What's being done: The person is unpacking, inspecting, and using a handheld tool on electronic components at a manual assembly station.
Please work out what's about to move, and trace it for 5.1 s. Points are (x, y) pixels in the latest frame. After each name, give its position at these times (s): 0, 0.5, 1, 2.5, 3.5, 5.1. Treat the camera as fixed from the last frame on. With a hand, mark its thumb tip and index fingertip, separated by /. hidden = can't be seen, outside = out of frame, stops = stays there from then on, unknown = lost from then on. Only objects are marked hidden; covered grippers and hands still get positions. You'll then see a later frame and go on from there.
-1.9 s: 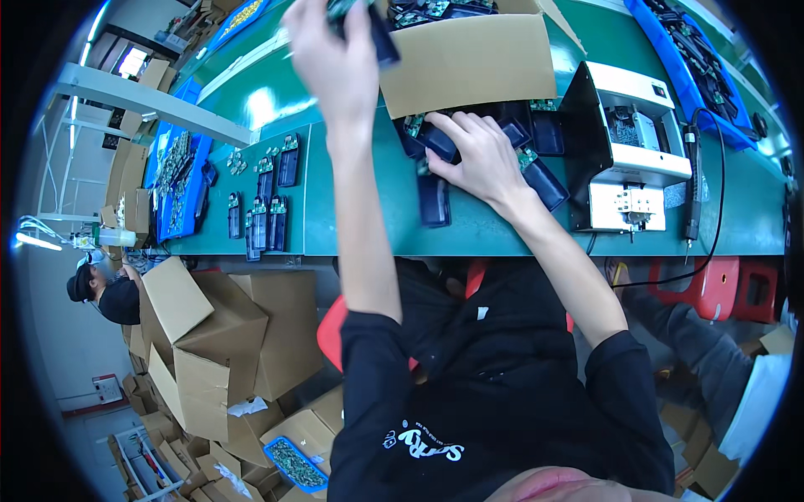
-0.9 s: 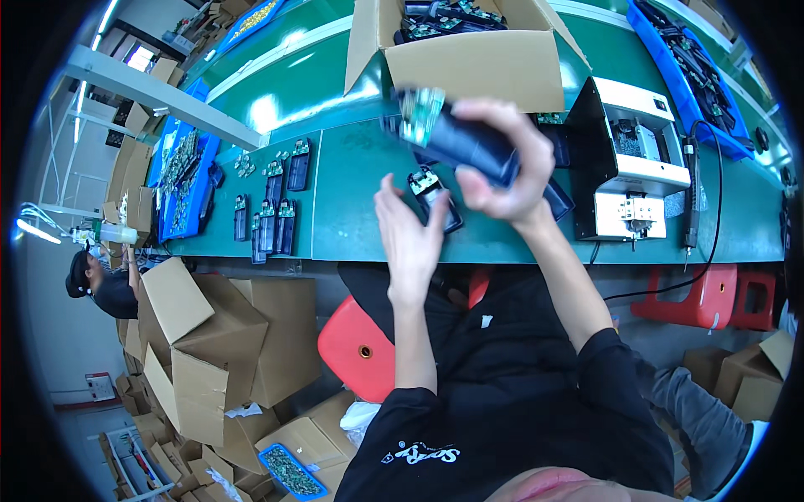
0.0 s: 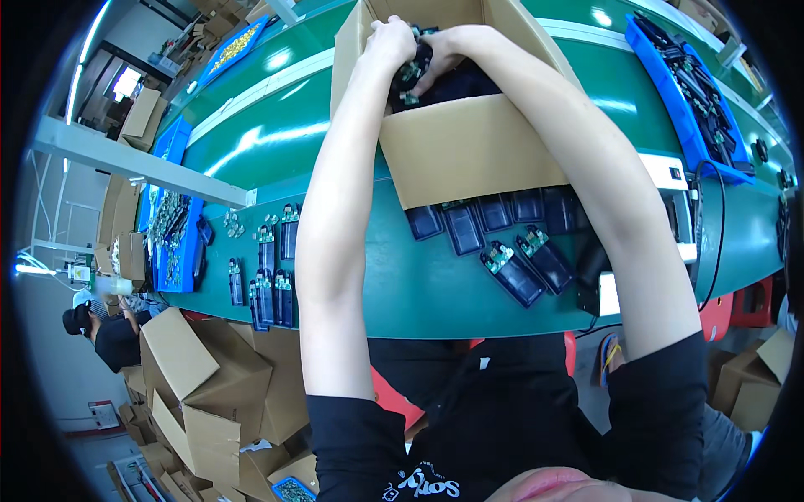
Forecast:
dark blue casing with circuit board: (289, 233) (289, 233) (289, 233) (289, 233) (289, 233) (369, 248)
bunch of dark blue casings: (433, 63) (445, 51) hidden hidden hidden hidden
bunch of dark blue casings: (445, 223) (445, 223) (458, 209) (420, 54) hidden hidden
bunch of dark blue casings: (528, 266) (528, 266) (528, 266) (493, 232) hidden hidden
left hand: (393, 31)/(390, 19) outside (468, 198)/(400, 172) (413, 49)/(393, 17) (410, 196)/(410, 185) (363, 237)/(364, 215)
right hand: (420, 97)/(424, 42) (424, 28)/outside outside (490, 254)/(505, 231) outside unknown

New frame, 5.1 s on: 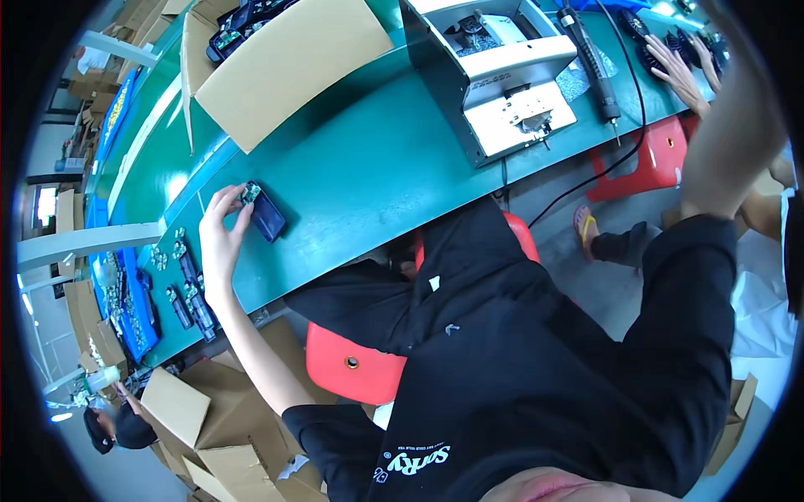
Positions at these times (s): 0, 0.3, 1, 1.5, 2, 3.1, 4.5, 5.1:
black electric screwdriver: (590, 65) (586, 69) (713, 103) (641, 81) (654, 95) (633, 51) (618, 94) (559, 163)
dark blue casing with circuit board: (265, 213) (322, 213) (439, 193) (441, 205) stops
left hand: (254, 205)/(248, 186) (306, 203)/(299, 182) (426, 185)/(417, 164) (427, 193)/(420, 173) (426, 194)/(419, 174) (428, 194)/(420, 172) stops
right hand: (744, 90)/(730, 65) (587, 60)/(605, 50) (757, 114)/(715, 67) (748, 80)/(663, 14) unknown

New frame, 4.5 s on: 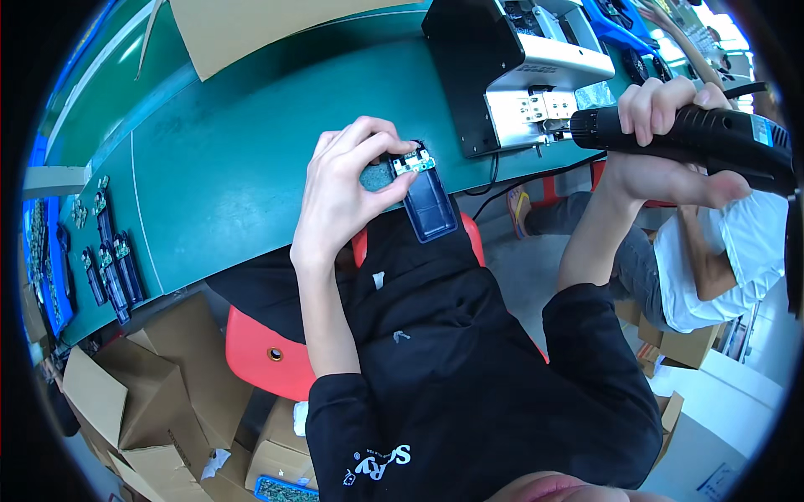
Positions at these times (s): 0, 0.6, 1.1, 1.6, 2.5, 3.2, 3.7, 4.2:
black electric screwdriver: (678, 136) (633, 183) (549, 151) (541, 138) (672, 156) (676, 129) (662, 136) (589, 132)
dark blue casing with circuit board: (425, 195) (424, 195) (424, 195) (426, 194) (407, 155) (407, 155) (418, 172) (429, 195)
left hand: (403, 179)/(402, 153) (409, 178)/(405, 151) (413, 174)/(410, 149) (415, 173)/(411, 148) (521, 229)/(520, 214) (381, 131)/(362, 93) (405, 144)/(400, 114) (422, 172)/(413, 150)
right hand: (739, 240)/(704, 100) (720, 297)/(677, 148) (640, 282)/(525, 94) (647, 272)/(518, 88) (765, 198)/(736, 129) (745, 223)/(698, 94) (732, 230)/(672, 104) (687, 261)/(573, 72)

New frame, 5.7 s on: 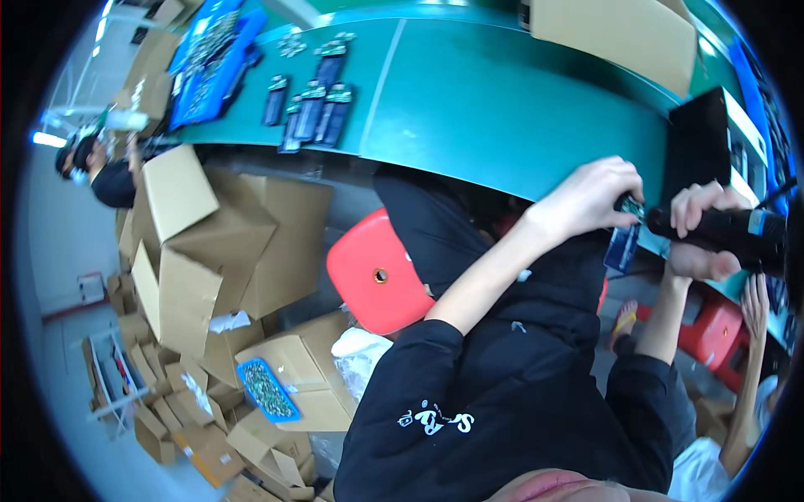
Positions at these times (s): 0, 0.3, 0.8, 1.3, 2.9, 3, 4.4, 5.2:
black electric screwdriver: (716, 228) (740, 297) (730, 323) (732, 330) (748, 255) (747, 255) (739, 287) (746, 325)
dark blue casing with circuit board: (624, 236) (618, 188) (630, 93) stops
dark blue casing with circuit board: (309, 110) (309, 110) (310, 110) (311, 109) (628, 244) (629, 244) (614, 218) (594, 99)
left hand: (630, 217)/(632, 196) (627, 169)/(624, 147) (324, 72)/(337, 43) (315, 94)/(320, 72) (627, 224)/(633, 204) (627, 224)/(633, 204) (613, 195)/(615, 173) (321, 105)/(336, 80)
right hand: (736, 278)/(712, 189) (736, 367)/(748, 270) (723, 370)/(734, 294) (726, 368)/(735, 299) (741, 355)/(744, 227) (740, 353)/(742, 226) (734, 355)/(739, 251) (743, 374)/(757, 299)

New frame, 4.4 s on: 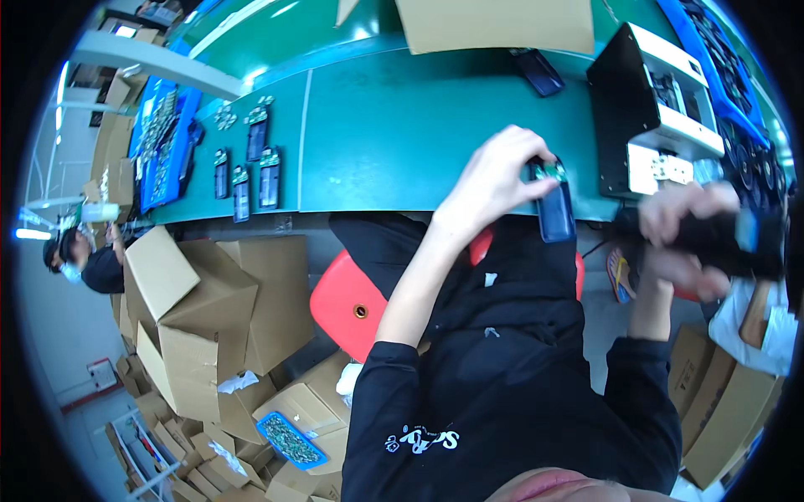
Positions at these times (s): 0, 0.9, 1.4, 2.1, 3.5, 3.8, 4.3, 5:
black electric screwdriver: (703, 236) (732, 268) (771, 239) (744, 217) (675, 182) (664, 188) (690, 221) (726, 257)
dark blue casing with circuit board: (553, 203) (500, 90) stops
dark blue casing with circuit board: (269, 179) (269, 179) (318, 182) (518, 212) (562, 223) (563, 227) (530, 221) (458, 95)
left hand: (550, 179)/(545, 158) (263, 169)/(270, 143) (306, 166)/(304, 147) (505, 189)/(504, 165) (560, 206)/(560, 183) (566, 209)/(567, 184) (524, 196)/(526, 174) (270, 131)/(273, 115)
right hand: (716, 312)/(694, 196) (741, 322)/(737, 236) unknown

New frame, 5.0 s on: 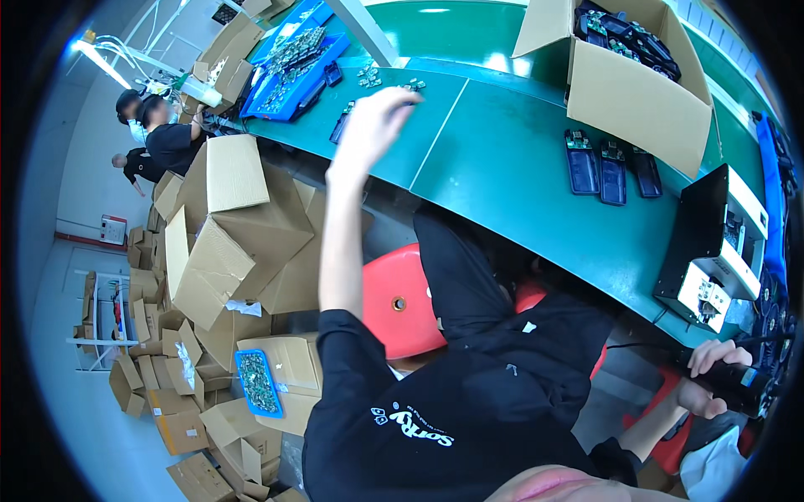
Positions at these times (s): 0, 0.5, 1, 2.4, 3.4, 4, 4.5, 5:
black electric screwdriver: (726, 380) (729, 377) (769, 359) (717, 297) (702, 287) (725, 379) (732, 399) (763, 375)
dark blue casing with circuit board: (364, 154) (365, 156) (432, 200) (620, 298) (617, 301) (640, 235) stops
dark blue casing with circuit board: (399, 108) (399, 108) (399, 108) (399, 108) (399, 108) (399, 108) (393, 111) (417, 142)
left hand: (415, 112)/(424, 100) (366, 147)/(371, 130) (431, 186)/(433, 166) (618, 285)/(623, 267) (626, 289)/(632, 267) (619, 178)/(621, 169) (390, 98)/(402, 83) (419, 130)/(422, 113)

